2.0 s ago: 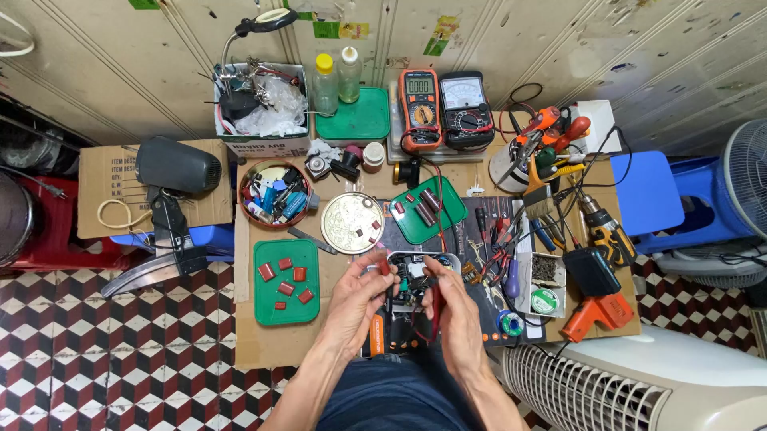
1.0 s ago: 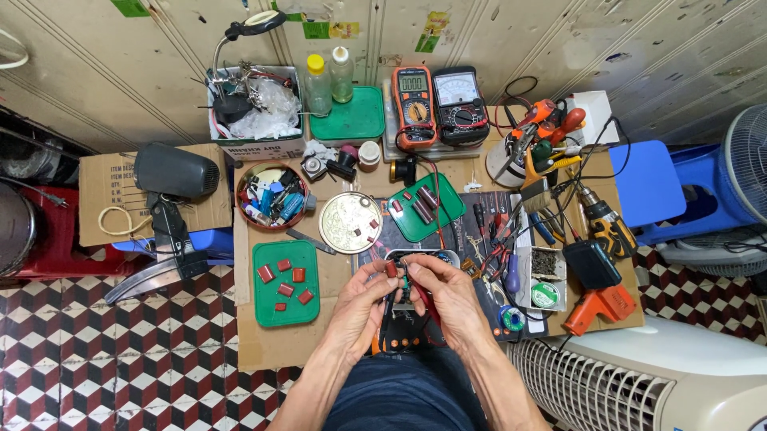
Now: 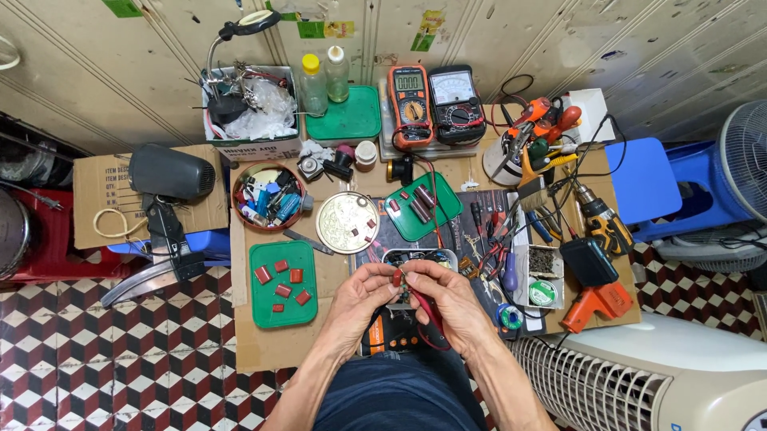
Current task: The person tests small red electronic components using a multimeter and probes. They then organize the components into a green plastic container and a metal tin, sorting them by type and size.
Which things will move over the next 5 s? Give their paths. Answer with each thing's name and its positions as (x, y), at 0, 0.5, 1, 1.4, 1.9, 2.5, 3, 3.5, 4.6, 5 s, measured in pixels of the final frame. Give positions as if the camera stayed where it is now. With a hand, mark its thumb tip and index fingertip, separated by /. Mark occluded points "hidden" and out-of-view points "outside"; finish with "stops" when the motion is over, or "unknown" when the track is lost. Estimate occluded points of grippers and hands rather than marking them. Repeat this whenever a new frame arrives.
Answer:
large red film capacitor: (397, 278) (397, 283) (411, 274) (408, 274) (403, 274) (401, 271) (399, 269) (399, 268) (399, 270) (414, 267)
red multimeter probe: (425, 308) (423, 307) (432, 299) (430, 298) (426, 299) (424, 294) (422, 289) (422, 288) (421, 291) (429, 289)
left hand: (394, 287)/(395, 272) (395, 292)/(397, 277) (412, 283)/(410, 267) (407, 282)/(405, 266) (402, 282)/(399, 264) (400, 280)/(395, 262) (398, 278)/(392, 259) (399, 278)/(393, 259) (399, 281)/(393, 261) (410, 278)/(407, 261)
right hand: (411, 275)/(403, 269) (410, 278)/(403, 276) (425, 273)/(419, 266) (424, 272)/(418, 267) (418, 271)/(411, 266) (417, 269)/(410, 265) (417, 266)/(410, 262) (417, 265)/(410, 262) (417, 269)/(410, 265) (427, 266)/(417, 261)

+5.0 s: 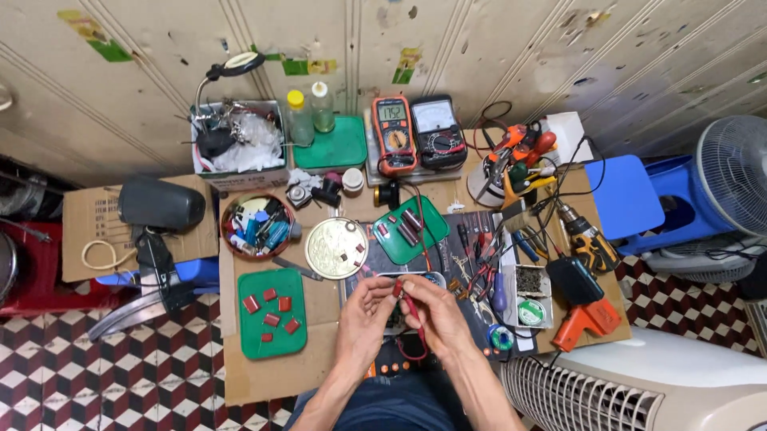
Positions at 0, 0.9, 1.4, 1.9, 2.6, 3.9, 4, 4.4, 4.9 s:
large red film capacitor: (397, 289) (407, 290) (411, 292) (406, 288) (400, 290) (402, 286) (400, 288) (376, 287) (352, 286)
red multimeter probe: (412, 310) (419, 313) (433, 326) hidden hidden hidden hidden (431, 312) (431, 312)
left hand: (393, 299)/(389, 283) (406, 300)/(401, 282) (411, 304)/(403, 285) (393, 287)/(408, 281) (386, 286)/(406, 285) (391, 292)/(403, 291) (390, 291)/(398, 290) (350, 279)/(359, 286) (342, 279)/(354, 285)
right hand: (409, 287)/(400, 283) (422, 290)/(413, 282) (429, 291)/(413, 291) (423, 289)/(419, 276) (415, 295)/(411, 290) (406, 294)/(408, 295) (406, 293)/(404, 292) (424, 242)/(429, 233) (386, 199)/(397, 179)

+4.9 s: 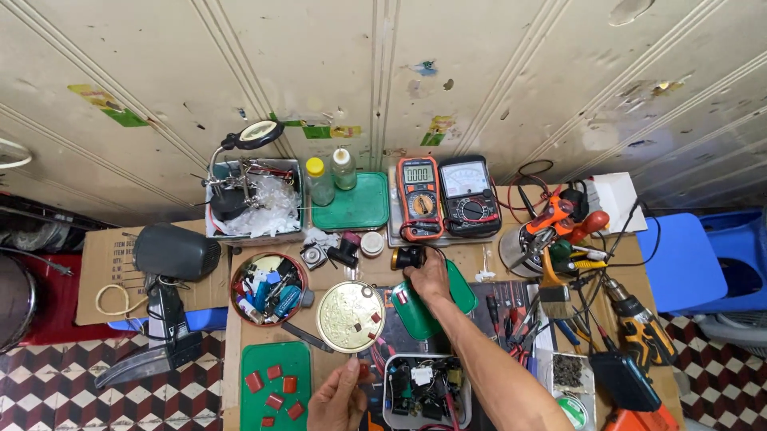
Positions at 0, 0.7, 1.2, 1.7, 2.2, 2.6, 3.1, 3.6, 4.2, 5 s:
large red film capacitor: (363, 370) (386, 377) (371, 398) (370, 389) stops
black and gold headlamp: (409, 257) (459, 391) outside outside outside outside outside stops
left hand: (352, 362)/(367, 366) (380, 386)/(381, 357) (373, 406)/(377, 374) stops
right hand: (407, 267)/(421, 244) (460, 409)/(472, 373) outside outside outside outside stops

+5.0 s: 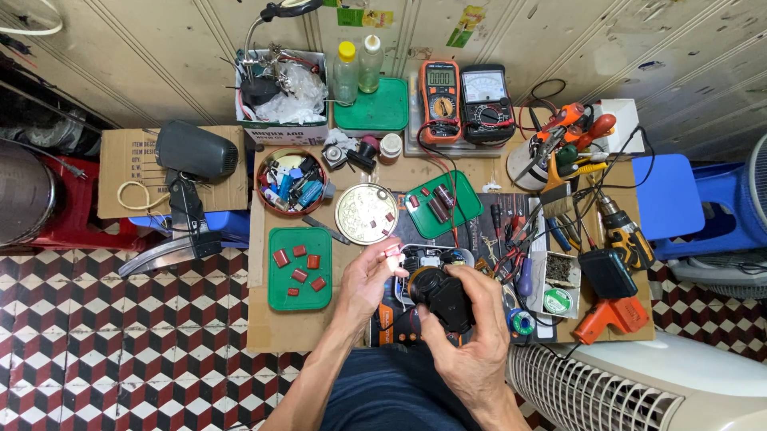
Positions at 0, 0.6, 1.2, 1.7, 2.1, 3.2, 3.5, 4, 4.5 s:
large red film capacitor: (393, 250) (291, 268) (301, 261) stops
small red film capacitor: (389, 217) (389, 217) (389, 217) (389, 217) (392, 220) (406, 233) (408, 241) (403, 246) (400, 257)
red multimeter probe: hidden hidden (445, 286) (445, 286) (445, 283) (456, 292) (453, 303) (438, 308) (427, 308)
black multimeter probe: hidden hidden hidden hidden hidden (437, 270) (431, 281) (414, 285) (407, 287)
black and gold headlamp: (441, 297) (426, 296) (437, 191) (406, 160) (415, 162) stops
left hand: (394, 262)/(397, 241) (304, 261)/(297, 254) (360, 249)/(363, 249) (385, 220)/(379, 212) (385, 217)/(380, 215) (395, 248)/(396, 238) (400, 253)/(400, 244) (395, 260)/(396, 247) (398, 268)/(394, 245)
right hand: (424, 309)/(454, 269) (414, 309)/(436, 267) (431, 200)/(447, 175) (412, 176)/(416, 147) (437, 276)/(453, 279) (439, 289)/(432, 276) (432, 297)/(429, 282) (417, 301)/(413, 288) (404, 302)/(401, 287)

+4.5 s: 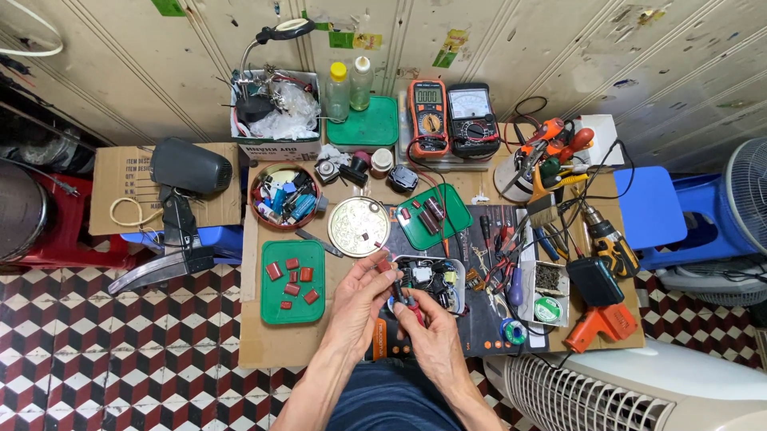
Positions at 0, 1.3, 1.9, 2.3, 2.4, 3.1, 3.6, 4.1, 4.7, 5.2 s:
small red film capacitor: (392, 265) (392, 275) (398, 275) (403, 266) (399, 271) (405, 270) stops
red multimeter probe: (418, 314) (422, 312) (423, 308) (424, 296) (421, 302) stops
black multimeter probe: (399, 293) (389, 315) (390, 315) (394, 304) (390, 310) (397, 303) stops
left hand: (390, 274)/(386, 253) (397, 285)/(395, 266) (402, 285)/(399, 265) (405, 277)/(402, 255) (403, 280)/(401, 259) stops
right hand: (396, 308)/(393, 294) (410, 280)/(401, 271) (416, 281)/(406, 271) (421, 273)/(410, 262) (419, 278)/(410, 267) (422, 276)/(412, 267) stops

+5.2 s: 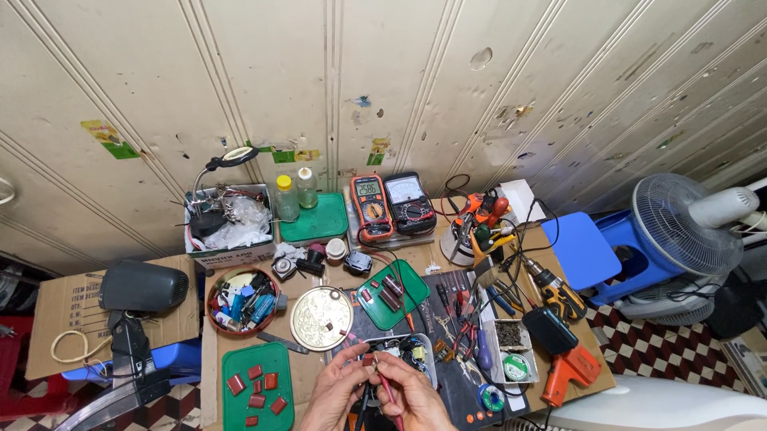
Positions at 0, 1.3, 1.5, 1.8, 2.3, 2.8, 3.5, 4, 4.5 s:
small red film capacitor: (368, 360) (361, 355) (349, 358) (314, 356) (262, 352) stops
tiny dark red capacitor: (328, 327) (328, 327) (328, 327) (328, 327) (328, 327) (323, 329) (359, 314) (367, 335) (367, 344)
red multimeter probe: (388, 390) (395, 395) (371, 422) (366, 417) (369, 405) (386, 389) (405, 362) (410, 382) (403, 387)
black multimeter probe: (364, 400) (365, 397) (358, 398) (352, 402) (355, 396) (372, 376) (386, 349) (386, 370) (379, 372)
left hand: (368, 371)/(366, 349) (361, 365)/(362, 355) (349, 368)/(350, 358) (263, 382)/(263, 376) (260, 353)/(258, 354) (324, 340)/(319, 331) (354, 324)/(356, 316) (364, 339)/(365, 332) (363, 347)/(361, 340)
right hand: (383, 364)/(376, 356) (387, 367)/(379, 367) (357, 404)/(358, 400) (352, 417)/(347, 415) (356, 415)/(350, 412) (372, 393)/(368, 397) (386, 360)/(378, 365) (385, 374)/(381, 388) (377, 383)/(373, 395)

